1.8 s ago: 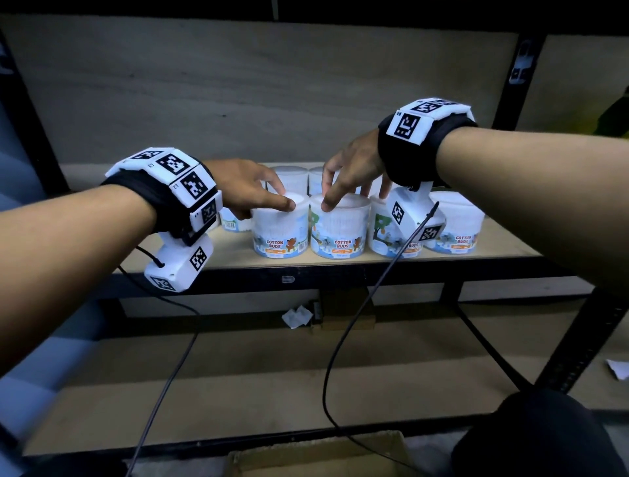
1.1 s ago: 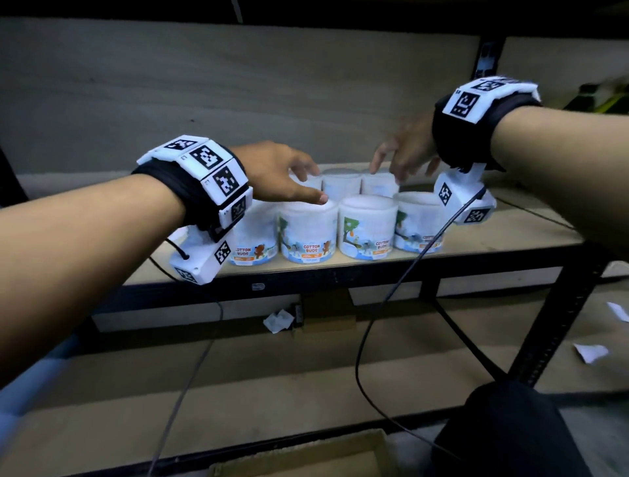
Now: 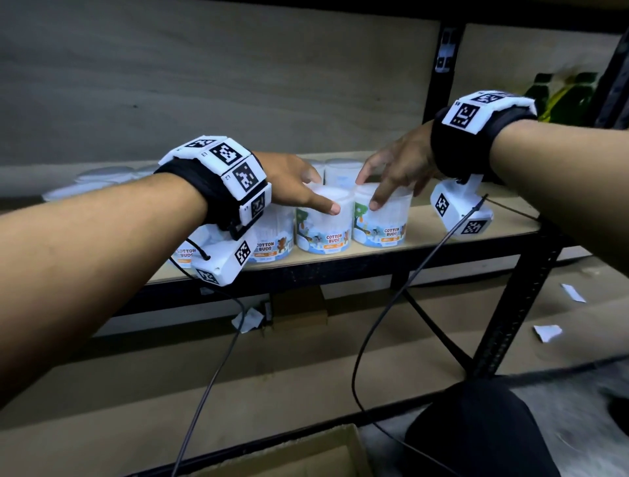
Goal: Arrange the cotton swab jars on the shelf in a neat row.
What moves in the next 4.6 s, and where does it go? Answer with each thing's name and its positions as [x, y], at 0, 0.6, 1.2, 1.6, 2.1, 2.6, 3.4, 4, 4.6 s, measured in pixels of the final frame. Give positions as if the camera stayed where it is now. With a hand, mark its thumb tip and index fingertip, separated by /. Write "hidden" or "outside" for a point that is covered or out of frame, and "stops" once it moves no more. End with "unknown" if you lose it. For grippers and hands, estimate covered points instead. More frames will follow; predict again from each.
cotton buds jar: [381, 215] [388, 234] stops
cotton buds jar: [74, 192] [74, 192] [72, 213] [73, 215] [57, 222] [18, 237] outside outside [15, 248]
cotton buds jar: [140, 219] [140, 219] [140, 206] [138, 208] [130, 214] [109, 227] [99, 237] stops
left hand: [340, 203]/[321, 187] [140, 179]/[135, 163] [114, 205]/[99, 187] [110, 197]/[96, 189] [98, 202]/[84, 195] [69, 218]/[58, 207] [17, 233]/[50, 213] [21, 223]/[50, 216] [42, 224]/[37, 217]
right hand: [372, 209]/[360, 187] [204, 165]/[217, 161] [119, 189]/[131, 171] [127, 198]/[132, 184] [116, 202]/[121, 189] [97, 208]/[101, 196] [81, 225]/[93, 208] [123, 223]/[84, 212] [67, 211]/[86, 200]

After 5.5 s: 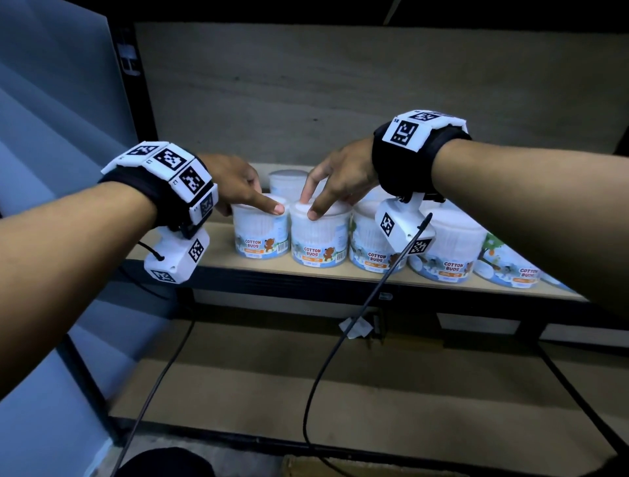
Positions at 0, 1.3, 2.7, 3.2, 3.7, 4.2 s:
cotton buds jar: [261, 228] [288, 234] stops
cotton buds jar: hidden [480, 197] [461, 207] stops
left hand: [288, 212]/[259, 209] [383, 182]/[389, 176] [473, 192]/[474, 184] [483, 194]/[470, 186] [481, 197]/[456, 186] [471, 197]/[480, 186]
right hand: [309, 217]/[306, 206] [444, 181]/[435, 180] [506, 201]/[513, 192] [529, 202]/[508, 190] [535, 191]/[510, 196] [509, 196]/[507, 186]

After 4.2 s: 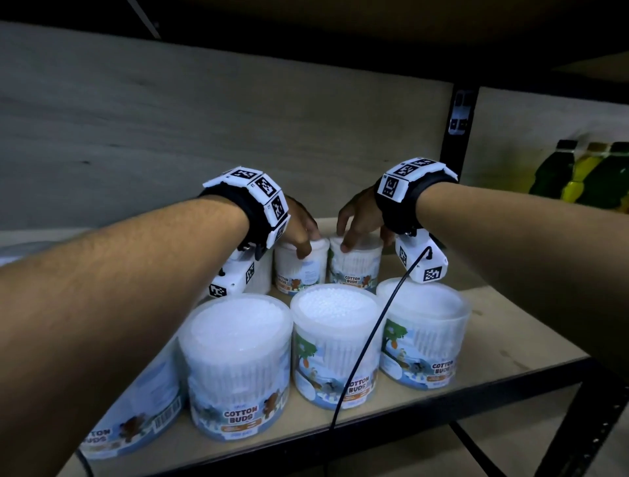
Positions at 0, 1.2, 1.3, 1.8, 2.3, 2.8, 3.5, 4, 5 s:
cotton buds jar: [301, 266] [305, 269] [304, 269] [312, 273] [316, 278] [309, 278] stops
cotton buds jar: [355, 263] [361, 266] [361, 266] [373, 270] [380, 273] [379, 271] [366, 272] stops
cotton buds jar: [258, 274] [258, 274] [258, 274] [258, 274] [258, 274] [258, 274] [258, 274] [246, 269] [243, 267]
left hand: [305, 253]/[318, 235] [328, 266]/[300, 242] [327, 268]/[300, 245] [328, 273]/[308, 250] [334, 278]/[309, 261] [302, 270]/[299, 246] [162, 251]/[185, 213] [173, 251]/[193, 229] [164, 272]/[171, 252]
right hand: [342, 249]/[343, 233] [363, 255]/[342, 241] [364, 257]/[342, 241] [374, 265]/[349, 248] [384, 271]/[357, 255] [376, 261]/[359, 250] [211, 244]/[240, 222] [197, 273]/[228, 244] [207, 261]/[234, 232]

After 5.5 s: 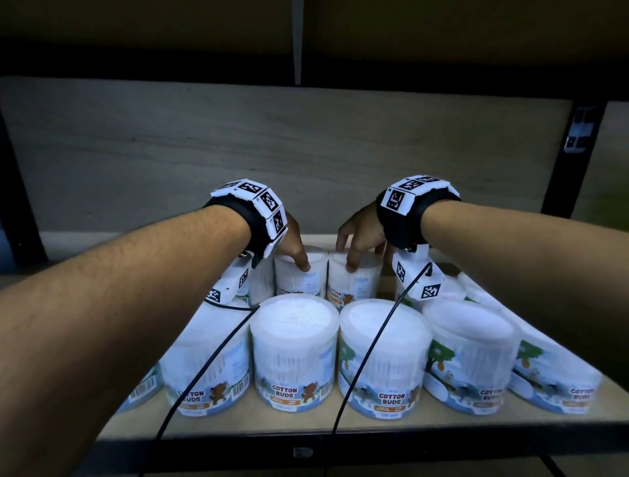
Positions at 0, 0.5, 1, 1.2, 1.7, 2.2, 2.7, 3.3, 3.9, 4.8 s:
cotton buds jar: [301, 272] [301, 273] [300, 273] [300, 273] [298, 278] [298, 282] stops
cotton buds jar: [353, 276] [354, 278] [352, 278] [353, 278] [356, 282] [360, 285] [362, 285] [361, 290] stops
left hand: [315, 275]/[293, 254] [316, 265]/[289, 256] [318, 266]/[281, 250] [321, 264]/[286, 247] [319, 275]/[281, 263] [307, 277]/[278, 268] [309, 282]/[276, 276] [241, 250]/[242, 229] [193, 253]/[204, 228] [197, 261]/[194, 244]
right hand: [352, 269]/[345, 250] [366, 271]/[334, 253] [372, 271]/[334, 254] [366, 271]/[333, 256] [362, 278]/[334, 262] [373, 286]/[339, 276] [376, 289]/[340, 279] [322, 248]/[320, 245] [217, 239]/[236, 223] [241, 265]/[227, 249]

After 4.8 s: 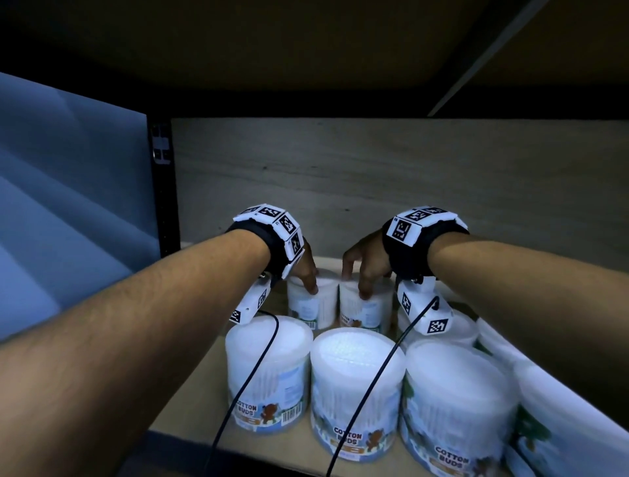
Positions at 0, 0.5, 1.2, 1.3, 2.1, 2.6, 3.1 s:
cotton buds jar: [313, 300] [310, 300] [309, 299] [309, 299] [305, 303] [300, 307] [296, 310]
left hand: [318, 285]/[311, 267] [315, 292]/[294, 279] [317, 289]/[292, 276] [320, 289]/[290, 276] [316, 305]/[291, 288] [319, 298]/[278, 288] [311, 301]/[277, 298]
right hand: [366, 296]/[347, 277] [381, 295]/[349, 284] [354, 294]/[343, 272] [356, 296]/[342, 274] [354, 300]/[340, 278] [350, 309]/[340, 285] [343, 316]/[339, 295]

